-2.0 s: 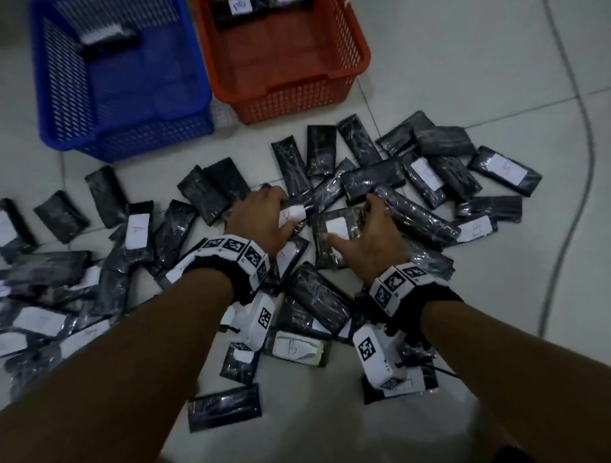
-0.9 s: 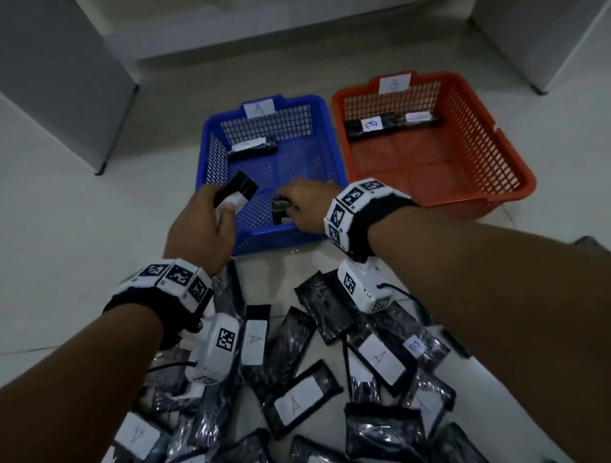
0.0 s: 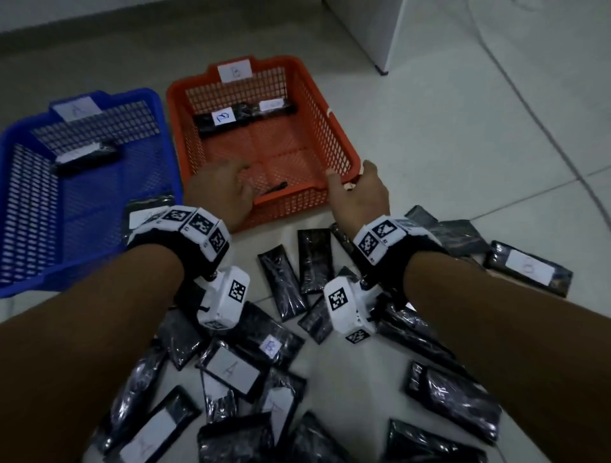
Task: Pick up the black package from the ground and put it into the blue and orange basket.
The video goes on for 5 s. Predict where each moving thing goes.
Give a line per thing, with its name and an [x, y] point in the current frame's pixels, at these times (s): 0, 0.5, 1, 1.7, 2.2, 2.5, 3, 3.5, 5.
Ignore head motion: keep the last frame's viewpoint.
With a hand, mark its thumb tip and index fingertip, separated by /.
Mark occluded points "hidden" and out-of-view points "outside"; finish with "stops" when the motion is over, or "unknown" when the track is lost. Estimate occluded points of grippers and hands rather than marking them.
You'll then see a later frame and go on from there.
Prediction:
black package with white label: [283, 282] [283, 283] [282, 276] [209, 173] [237, 206] stops
black package with white label: [315, 260] [315, 245] [333, 238] [271, 155] [274, 187] hidden hidden hidden hidden
black package with white label: [319, 320] [319, 320] [319, 320] [319, 320] [319, 320] [319, 320] [344, 299] [331, 286] hidden
black package with white label: [346, 242] [346, 242] [346, 242] [346, 242] [346, 242] [346, 242] [343, 245] [347, 244] [294, 173]
left hand: [250, 177]/[251, 164] [294, 276]/[265, 272] [283, 273]/[285, 286] [208, 184]/[207, 156] [234, 183]/[247, 157] [291, 209]/[284, 199] [356, 315]/[349, 284] [326, 306]/[317, 282] [259, 184]/[261, 150]
right hand: [330, 167]/[350, 169] [303, 272]/[321, 240] [330, 230]/[322, 238] [288, 165]/[282, 142] [289, 175]/[274, 149] [336, 190]/[331, 177] [349, 267]/[359, 236] [345, 245]/[357, 242] [302, 183]/[296, 142]

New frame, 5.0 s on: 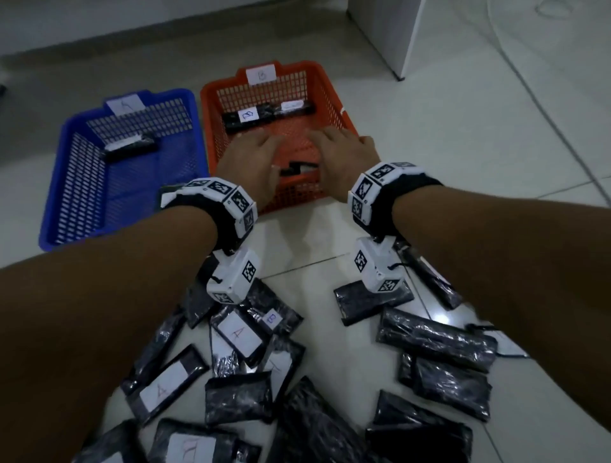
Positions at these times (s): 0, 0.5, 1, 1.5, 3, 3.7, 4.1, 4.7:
black package with white label: [370, 300] [393, 290] [373, 262] [318, 252] [268, 159] [268, 159] hidden hidden
black package with white label: hidden [416, 250] [421, 263] [384, 262] [320, 153] stops
wide black package with white label: [456, 228] [456, 228] [456, 228] [456, 228] [467, 232] [459, 199] [327, 129] [196, 123]
black package labelled B: [531, 262] [531, 262] [531, 262] [531, 262] [531, 262] [509, 187] [386, 65] [221, 96]
left hand: [274, 169]/[279, 140] [399, 315]/[391, 282] [377, 282]/[371, 281] [334, 251]/[326, 253] [479, 233]/[465, 215] [475, 217]/[450, 204] [337, 104]/[348, 125] [199, 116]/[186, 134]
right hand: [314, 171]/[310, 134] [414, 263]/[428, 238] [426, 288]/[437, 257] [396, 281]/[399, 271] [530, 229]/[528, 214] [514, 201]/[519, 186] [392, 80]/[391, 68] [232, 95]/[224, 73]

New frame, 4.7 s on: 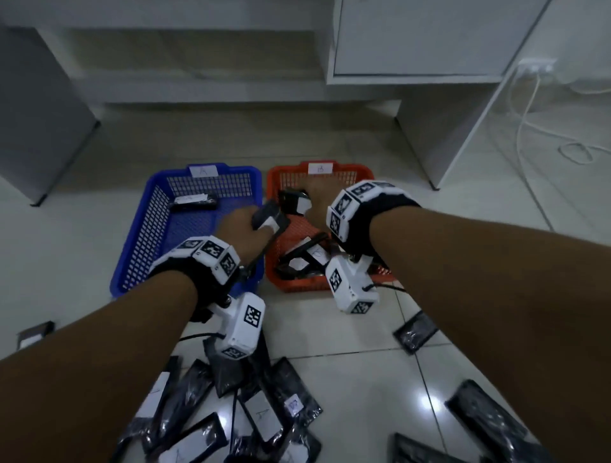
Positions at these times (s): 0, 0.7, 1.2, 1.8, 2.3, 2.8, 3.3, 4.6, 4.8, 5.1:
wide black package with white label: [270, 220] [296, 241] [311, 254] [311, 254] hidden hidden hidden hidden hidden hidden
black package labelled B: [416, 331] [416, 331] [430, 325] [394, 333] [313, 261] [322, 255] [324, 275] [324, 275] hidden hidden
black package with white label: [485, 415] [485, 415] [470, 401] [464, 365] [365, 273] [349, 267] [367, 283] [367, 283] hidden hidden
long black package labelled B: outside outside outside outside outside outside outside [336, 337] [314, 300] [337, 245]
black package labelled B: hidden hidden hidden hidden hidden hidden hidden [413, 361] [388, 334] [360, 259]
left hand: [277, 219]/[264, 233] [358, 259]/[363, 236] [433, 354]/[422, 330] [407, 335]/[392, 340] [307, 268]/[306, 254] [312, 247]/[319, 233] [435, 410]/[427, 378] [354, 331]/[350, 348] [335, 295]/[315, 303] [331, 253]/[336, 242]
right hand: [306, 207]/[302, 186] [406, 268]/[399, 245] [461, 427]/[469, 385] [446, 350]/[445, 348] [363, 271]/[357, 255] [351, 264]/[345, 240] [464, 378]/[459, 356] [405, 341]/[397, 349] [381, 303]/[372, 320] [355, 267]/[352, 250]

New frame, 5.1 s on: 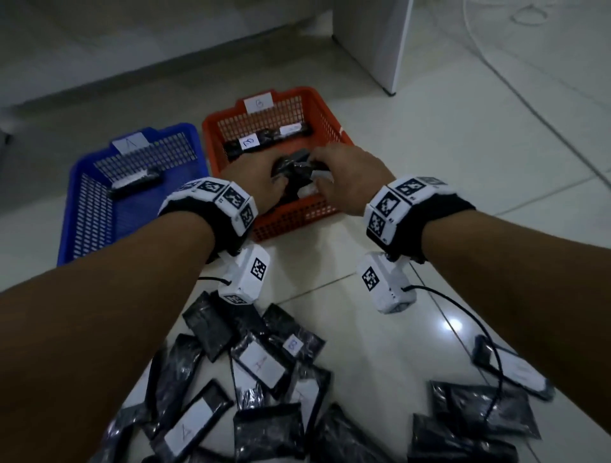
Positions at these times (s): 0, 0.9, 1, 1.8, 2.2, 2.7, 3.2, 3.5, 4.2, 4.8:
long black package labelled B: [289, 167] [273, 191] stops
black package labelled B: [316, 172] [329, 178] [329, 178] [329, 178] [329, 178] hidden hidden hidden hidden hidden
black package with white label: [483, 408] [483, 408] [491, 410] [481, 358] [362, 282] [278, 179] [276, 174] stops
small black package with white label: [514, 368] [514, 368] [520, 373] [498, 296] [426, 258] [325, 176] [315, 168] stops
black package with white label: hidden hidden hidden hidden [473, 386] [473, 386] [473, 386] [473, 386] [494, 386] [477, 335]
black package labelled B: outside outside outside outside outside outside outside outside [460, 434] [465, 383]
left hand: [284, 176]/[287, 165] [469, 382]/[451, 340] [493, 424]/[473, 374] [484, 376]/[468, 352] [363, 286]/[368, 280] [276, 181]/[272, 172] [298, 182]/[294, 159] [389, 307]/[379, 288] outside/[466, 416] [460, 412]/[464, 365]
right hand: [312, 180]/[304, 163] [479, 324]/[472, 310] [502, 361]/[501, 337] [493, 306]/[506, 293] [424, 266]/[430, 256] [338, 181]/[326, 162] [320, 169]/[311, 140] [415, 276]/[403, 261] [474, 390]/[466, 352] [468, 340]/[463, 310]

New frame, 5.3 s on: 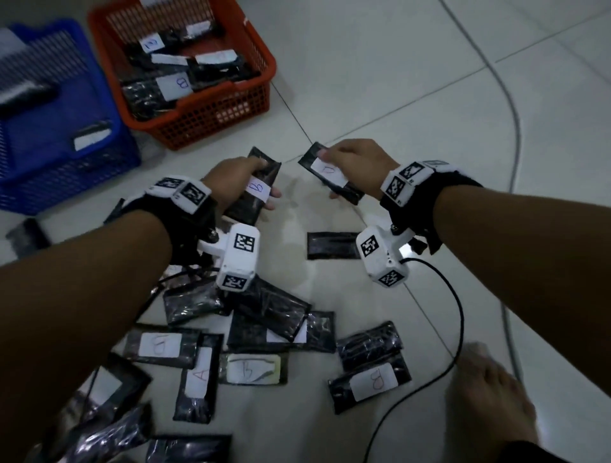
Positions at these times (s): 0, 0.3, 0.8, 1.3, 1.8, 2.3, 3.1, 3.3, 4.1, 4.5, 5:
black package with white label: [330, 173] [265, 117] [180, 24] hidden hidden hidden hidden hidden hidden hidden hidden
black package labelled B: [254, 186] [196, 137] hidden hidden hidden hidden hidden hidden hidden hidden hidden
black package with white label: [334, 245] [334, 245] [334, 245] [334, 245] [352, 244] [364, 243] [234, 150] [192, 78] [210, 67] stops
black package labelled B: [368, 345] [368, 345] [368, 345] [368, 345] [368, 345] [364, 305] [301, 152] [258, 103] hidden hidden hidden
large black package labelled B: [272, 305] [272, 305] [272, 305] [272, 305] [272, 305] [272, 305] [272, 305] [272, 305] [272, 305] [282, 303] [294, 299]
black package labelled B: [370, 382] [370, 382] [370, 382] [370, 382] [370, 382] [370, 382] [370, 382] [370, 382] [370, 382] [370, 382] [353, 363]
left hand: [266, 162]/[271, 181] [212, 115]/[215, 128] [173, 42]/[178, 22] [209, 41]/[216, 20] [340, 266]/[354, 238] [352, 259]/[357, 240] [242, 133]/[241, 142] [195, 69]/[192, 66] [227, 117]/[232, 100] [295, 352]/[320, 307] [290, 321]/[307, 298]
right hand: [318, 151]/[323, 165] [267, 123]/[267, 109] [204, 32]/[189, 11] [244, 61]/[237, 35] [366, 290]/[360, 272] [373, 316]/[377, 299] [292, 129]/[285, 145] [246, 107]/[250, 106] [251, 93]/[246, 51] [350, 297]/[353, 276] [360, 371]/[372, 350]

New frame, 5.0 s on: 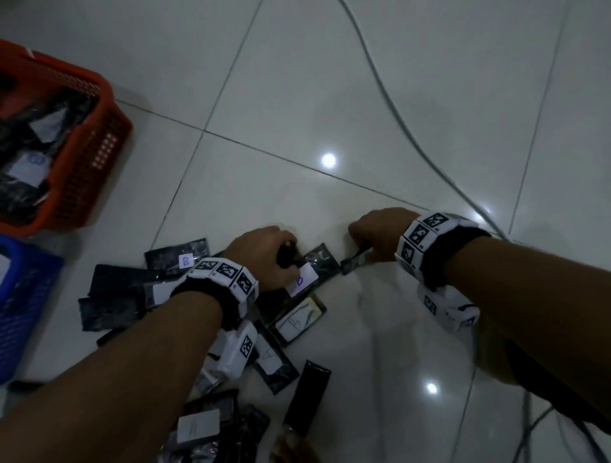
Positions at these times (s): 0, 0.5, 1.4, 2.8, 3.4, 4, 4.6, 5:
large black package labelled B: [286, 255] [174, 200] outside hidden hidden hidden hidden hidden
black package labelled B: [357, 260] [207, 145] outside hidden hidden hidden hidden hidden
black package labelled A: [164, 291] [164, 291] [164, 291] outside outside stops
black package with small B label: [178, 257] [178, 257] [178, 257] outside outside stops
black package with white label: [110, 312] [110, 312] [110, 312] hidden hidden [82, 398] [21, 387] outside
black package with white label: [119, 281] [119, 281] [119, 281] [119, 281] [119, 281] [84, 318] [44, 310] outside
left hand: [297, 269]/[295, 246] [164, 172]/[190, 186] outside outside outside [103, 367]/[76, 407] [33, 387]/[36, 393] outside
right hand: [365, 260]/[362, 242] [215, 155]/[215, 135] [36, 104]/outside outside outside [96, 331]/[81, 311] [26, 329]/[16, 321] outside

